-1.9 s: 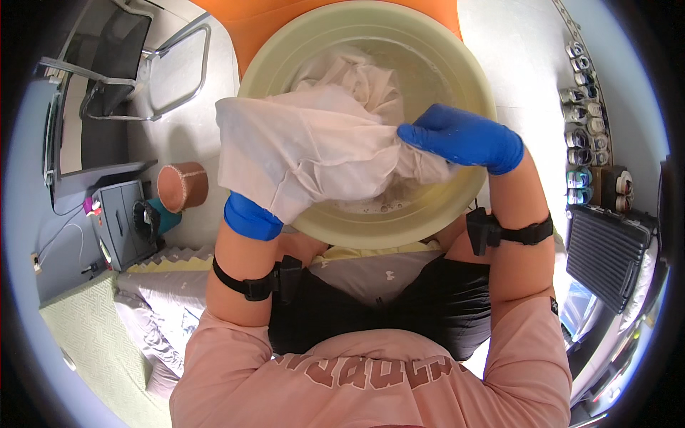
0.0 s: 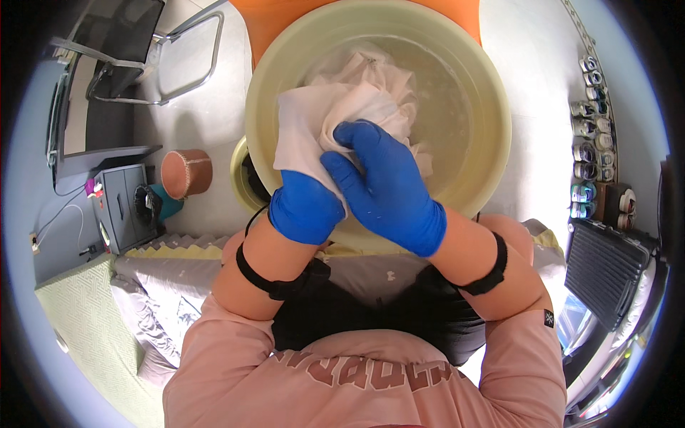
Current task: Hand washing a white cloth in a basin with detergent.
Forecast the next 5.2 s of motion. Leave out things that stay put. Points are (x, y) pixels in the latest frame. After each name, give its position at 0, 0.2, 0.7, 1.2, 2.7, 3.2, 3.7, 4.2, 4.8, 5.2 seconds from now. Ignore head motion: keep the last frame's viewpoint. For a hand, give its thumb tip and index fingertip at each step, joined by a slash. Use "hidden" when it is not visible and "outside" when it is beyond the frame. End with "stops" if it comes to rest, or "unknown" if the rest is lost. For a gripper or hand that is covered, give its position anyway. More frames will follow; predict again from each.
white cloth garment: (342, 112) (336, 114) (339, 125) (345, 112) (343, 114) (357, 116) (349, 123) (363, 117) (356, 117) (345, 131)
left hand: (312, 95)/(350, 84) (307, 107)/(349, 94) (377, 127)/(376, 121) (378, 134)/(380, 96) (355, 128)/(360, 91) (367, 125)/(370, 97) (370, 147)/(372, 105) (360, 122)/(378, 95) (373, 136)/(373, 98) (380, 133)/(387, 88)
right hand: (338, 151)/(338, 124) (339, 143)/(355, 151) (367, 102)/(378, 118) (345, 139)/(354, 153) (354, 135)/(356, 145) (354, 132)/(358, 150) (360, 109)/(367, 131) (349, 140)/(354, 156) (333, 160)/(340, 163) (369, 97)/(360, 112)

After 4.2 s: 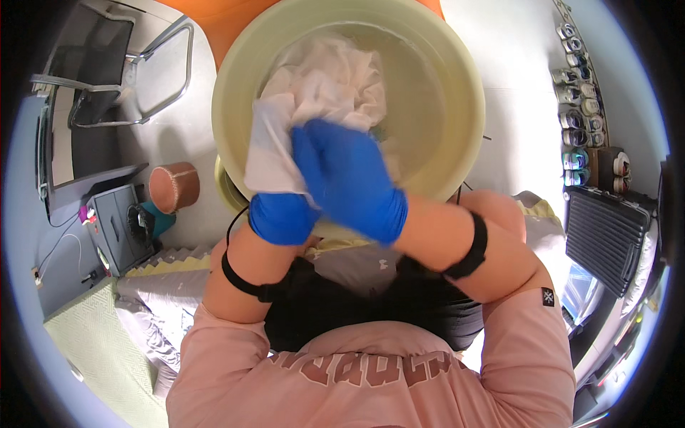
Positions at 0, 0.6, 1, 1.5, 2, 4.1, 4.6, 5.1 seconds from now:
white cloth garment: (316, 105) (310, 106) (299, 122) (309, 110) (301, 114) (295, 116) (291, 104) (307, 110)
left hand: (311, 110)/(329, 80) (330, 123)/(326, 85) (335, 118)/(335, 71) (254, 131)/(294, 78) (337, 111)/(329, 64) (274, 107)/(294, 75) (250, 114)/(277, 83) (209, 96)/(236, 70)
right hand: (305, 130)/(315, 145) (291, 152)/(300, 154) (319, 84)/(315, 101) (280, 145)/(285, 148) (313, 86)/(316, 100) (306, 98)/(314, 112) (296, 115)/(306, 117) (386, 55)/(378, 44)

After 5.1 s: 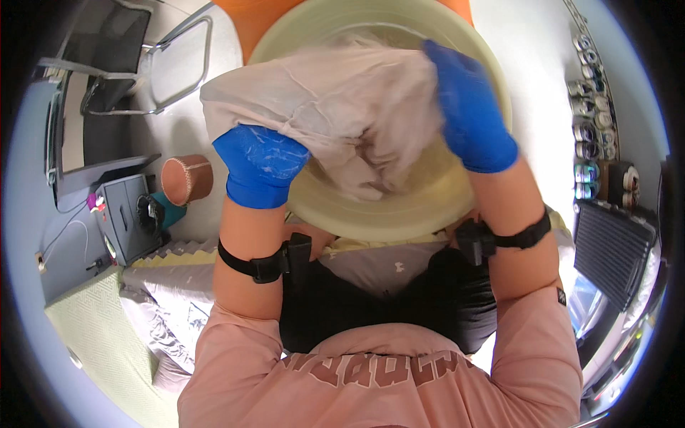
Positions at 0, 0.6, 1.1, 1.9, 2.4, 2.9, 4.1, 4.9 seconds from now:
white cloth garment: (342, 109) (350, 94) (347, 113) (335, 98) (356, 101) (369, 101) (357, 100) (349, 111)
left hand: (239, 87)/(269, 62) (350, 110)/(373, 90) (388, 124)/(385, 87) (357, 119)/(351, 105) (378, 122)/(386, 110) (351, 123)/(359, 95) (307, 110)/(335, 89) (328, 118)/(364, 79)
right hand: (427, 60)/(416, 48) (360, 107)/(358, 120) (368, 90)/(366, 113) (353, 115)/(352, 137) (358, 111)/(358, 134) (341, 117)/(347, 133) (336, 127)/(344, 138) (365, 91)/(368, 110)

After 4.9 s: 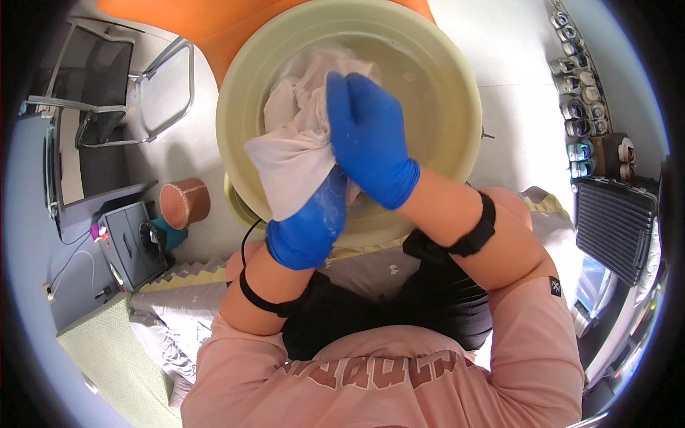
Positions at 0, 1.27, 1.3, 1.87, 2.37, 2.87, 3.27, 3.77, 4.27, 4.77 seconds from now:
white cloth garment: (305, 126) (307, 130) (301, 131) (317, 112) (293, 120) (300, 116) (301, 122) (320, 117) (316, 120) (294, 129)
left hand: (282, 137)/(313, 95) (353, 142)/(340, 109) (336, 140)/(330, 108) (285, 122)/(284, 100) (304, 100)/(307, 78) (282, 113)/(312, 93) (300, 113)/(304, 90) (293, 119)/(281, 86) (257, 122)/(249, 98) (253, 127)/(251, 96)
right hand: (320, 105)/(327, 121) (333, 78)/(335, 95) (318, 100)/(323, 116) (437, 10)/(421, 18) (310, 133)/(307, 130) (307, 146)/(315, 91) (313, 128)/(315, 88) (416, 35)/(406, 41) (414, 38)/(406, 42) (359, 136)/(354, 115)

